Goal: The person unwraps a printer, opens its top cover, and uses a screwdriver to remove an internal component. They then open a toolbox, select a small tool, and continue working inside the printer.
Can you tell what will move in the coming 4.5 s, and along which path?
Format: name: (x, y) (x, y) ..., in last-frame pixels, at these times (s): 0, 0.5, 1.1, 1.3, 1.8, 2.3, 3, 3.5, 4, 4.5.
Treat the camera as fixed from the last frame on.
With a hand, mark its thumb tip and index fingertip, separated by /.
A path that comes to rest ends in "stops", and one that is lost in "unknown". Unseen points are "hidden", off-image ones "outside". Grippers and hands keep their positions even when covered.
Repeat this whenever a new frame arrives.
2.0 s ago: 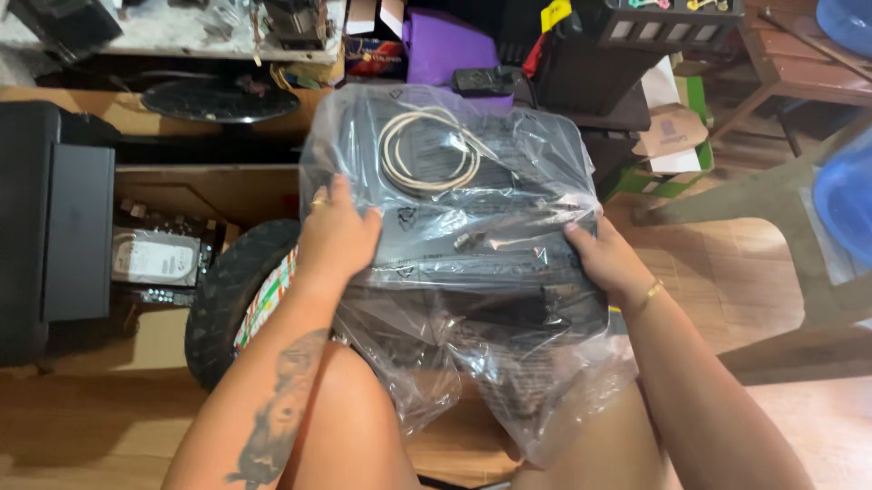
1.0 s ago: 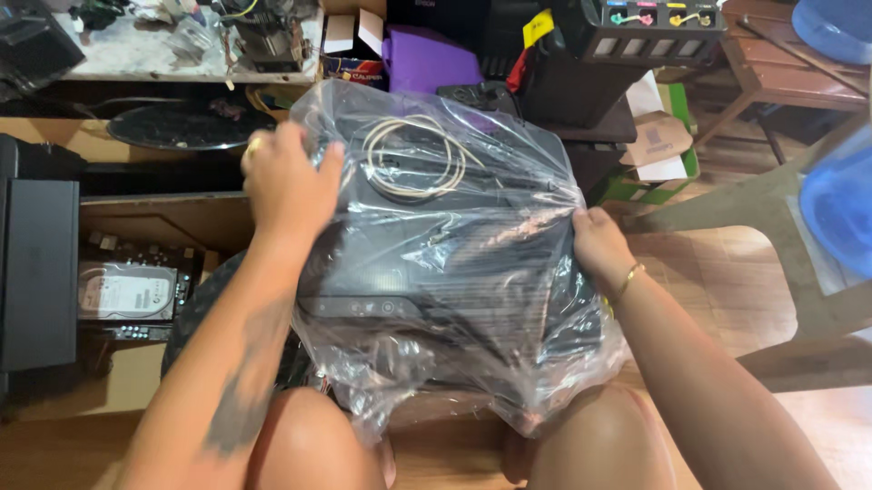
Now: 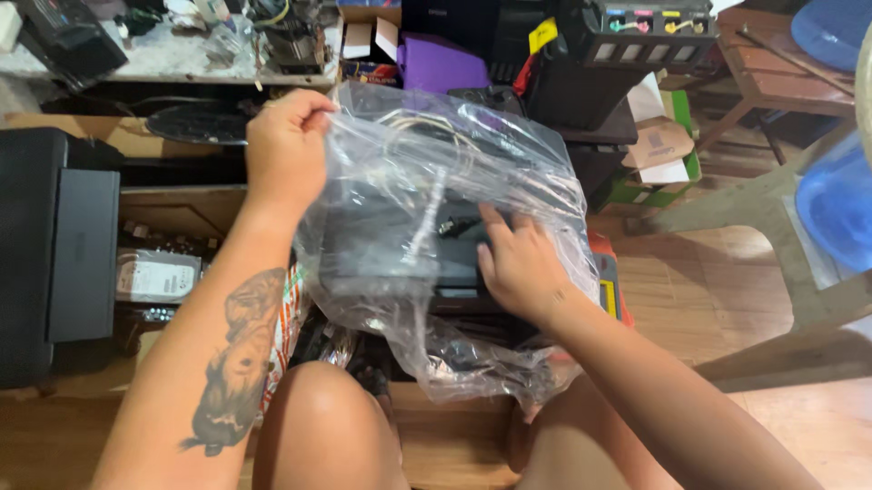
black flatbed printer: (447, 225) (447, 225) (447, 225) (447, 225) (447, 225) (452, 253) (450, 238) stops
clear plastic bag: (443, 231) (431, 217) (446, 233) (440, 240) (438, 187) (427, 201) (451, 195) (441, 219) stops
coiled beige and black cables: (425, 147) (425, 147) (418, 221) (417, 225) (411, 193) stops
left hand: (324, 109)/(328, 99) (339, 120)/(343, 115) (359, 152)/(367, 137) (360, 172)/(369, 166) (362, 187)/(366, 163) (334, 209)/(325, 193) (388, 181)/(365, 165) (323, 328)/(320, 303) (358, 296)/(356, 268) (341, 290)/(343, 280)
right hand: (482, 247)/(487, 202) (414, 220)/(423, 175) (448, 267)/(438, 222) (443, 259)/(440, 222) (394, 170)/(394, 148) (406, 165)/(413, 137) (501, 205)/(505, 187) (596, 332)/(589, 288) (552, 319)/(550, 290) (538, 294)/(521, 292)

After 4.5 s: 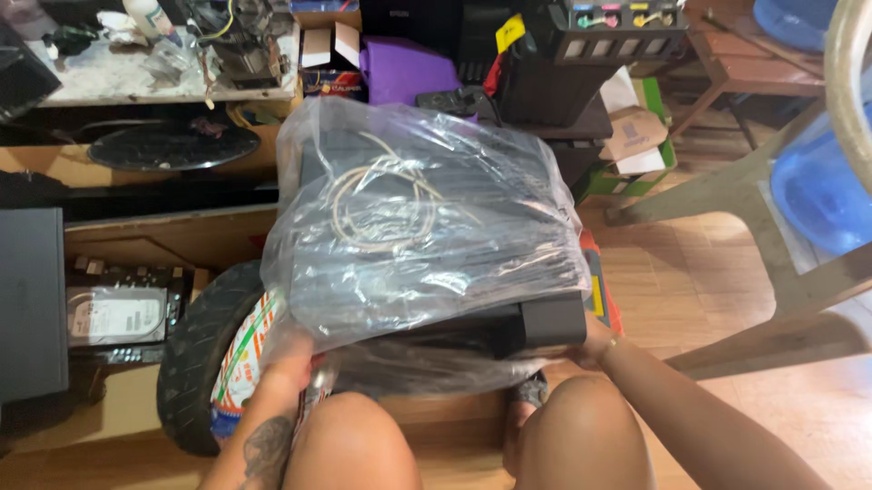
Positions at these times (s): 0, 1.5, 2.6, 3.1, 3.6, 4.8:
black flatbed printer: (433, 245) (438, 287) (435, 268) (443, 283) (447, 282) (459, 272)
clear plastic bag: (429, 225) (418, 182) (409, 137) (411, 133) (411, 135) (399, 127)
left hand: (319, 317)/(320, 305) (268, 312)/(264, 256) (312, 177)/(295, 140) (305, 165)/(305, 158) (321, 167)/(330, 158) (314, 159)/(298, 151)
right hand: (536, 303)/(518, 301) (536, 222)/(522, 227) (538, 172)/(540, 187) (525, 181)/(548, 180) (533, 161)/(532, 185) (499, 151)/(513, 125)

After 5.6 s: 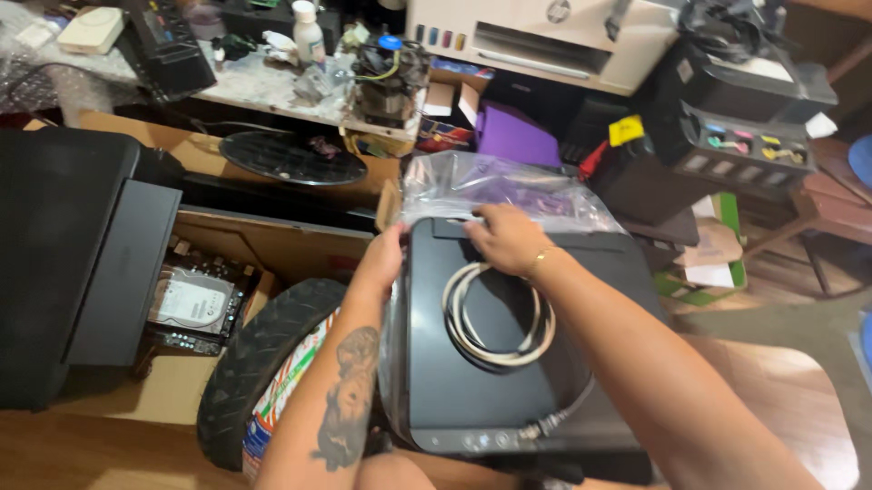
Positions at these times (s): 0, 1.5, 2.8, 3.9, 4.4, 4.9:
black flatbed printer: (525, 333) (543, 353) (520, 356) (512, 347) stops
clear plastic bag: (484, 188) (494, 205) (511, 204) (532, 207) stops
coiled beige and black cables: (499, 316) (499, 316) (499, 316) (842, 178) (762, 16) (759, 24)
left hand: (408, 206)/(428, 217) (428, 219)/(428, 226) (410, 227)/(408, 231) (503, 347)/(498, 309) (465, 368)/(471, 347) (468, 358)/(469, 333)
right hand: (463, 226)/(473, 212) (464, 230)/(476, 237) (473, 213)/(480, 213) (843, 153)/(837, 146) outside (787, 15)/(840, 11)

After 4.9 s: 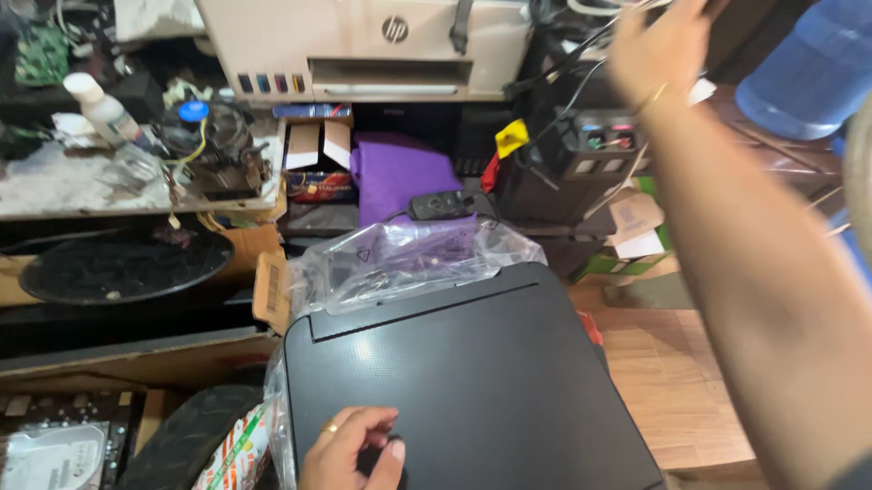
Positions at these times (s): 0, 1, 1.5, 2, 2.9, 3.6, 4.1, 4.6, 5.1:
black flatbed printer: (456, 402) (437, 356) (436, 362) (445, 373) (452, 400) (446, 385) (454, 406) (450, 394) (463, 391)
clear plastic bag: (409, 261) (409, 261) (409, 261) (391, 241) (432, 271) stops
coiled beige and black cables: (606, 11) (689, 279) stops
left hand: (396, 442)/(392, 409) outside/(371, 405) outside/(316, 400) outside/(319, 466) (341, 470)/(341, 433) (401, 457)/(442, 410) (387, 446)/(442, 392) (394, 461)/(439, 409) (390, 447)/(448, 391)
right hand: outside (504, 486)/(513, 401) (513, 465)/(516, 386) (435, 482)/(421, 415) outside/(463, 481) outside outside outside/(367, 469) outside/(343, 451)

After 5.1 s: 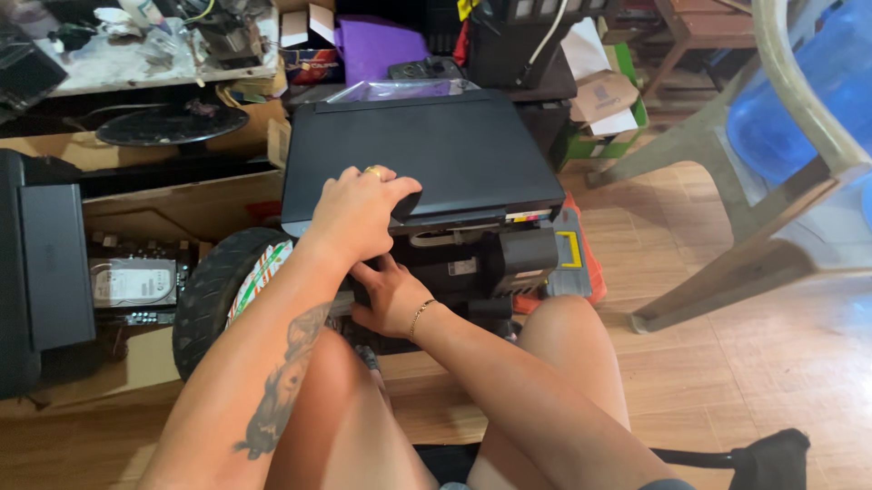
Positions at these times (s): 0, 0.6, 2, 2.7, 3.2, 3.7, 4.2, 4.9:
black flatbed printer: (422, 177) (422, 173) (421, 182) (421, 183) (417, 177) (424, 183) (425, 180) (429, 198)
left hand: (375, 230)/(415, 188) (379, 234)/(417, 190) (391, 245)/(412, 201) (392, 236)/(413, 199) (392, 243)/(412, 200) (395, 240)/(413, 203) (387, 213)/(412, 175) (384, 137)/(389, 99)
right hand: (357, 314)/(348, 258) (328, 281)/(319, 257) (327, 278)/(324, 250) (329, 275)/(321, 251) (326, 283)/(325, 262) (322, 267)/(313, 233) (324, 278)/(319, 240) (498, 216)/(509, 219)

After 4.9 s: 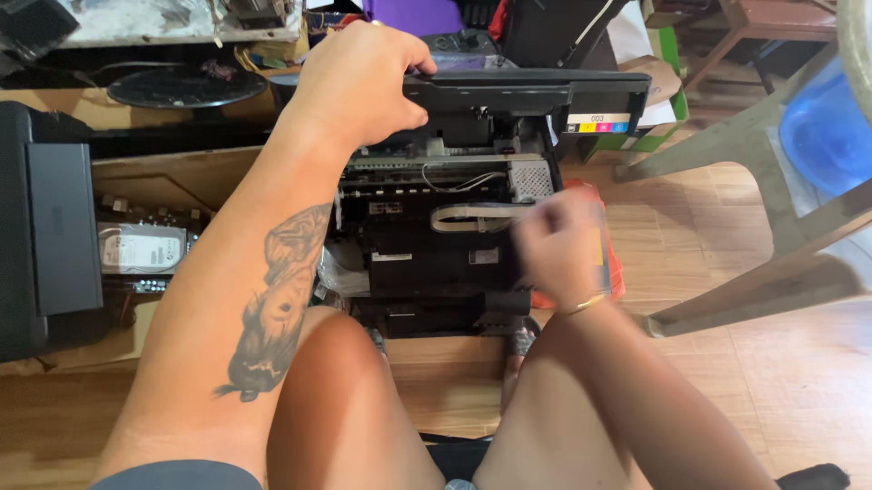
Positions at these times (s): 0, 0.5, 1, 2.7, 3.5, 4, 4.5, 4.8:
black flatbed printer: (456, 184) (462, 167) (484, 167) (466, 199) (466, 199) (466, 199) (423, 163) (436, 164)
red-handled screwdriver: hidden hidden hidden hidden outside outside (515, 68) (606, 152)
left hand: (416, 114)/(424, 72) (424, 122)/(427, 81) (430, 140)/(434, 109) outside (131, 5)/outside (322, 65)/(302, 54) (437, 208)/(451, 217) (416, 194)/(428, 204)
right hand: (529, 208)/(541, 212) (563, 143)/(618, 70) (501, 161)/(506, 153) (353, 92)/(369, 95) outside outside (516, 152)/(506, 134) (562, 192)/(559, 181)

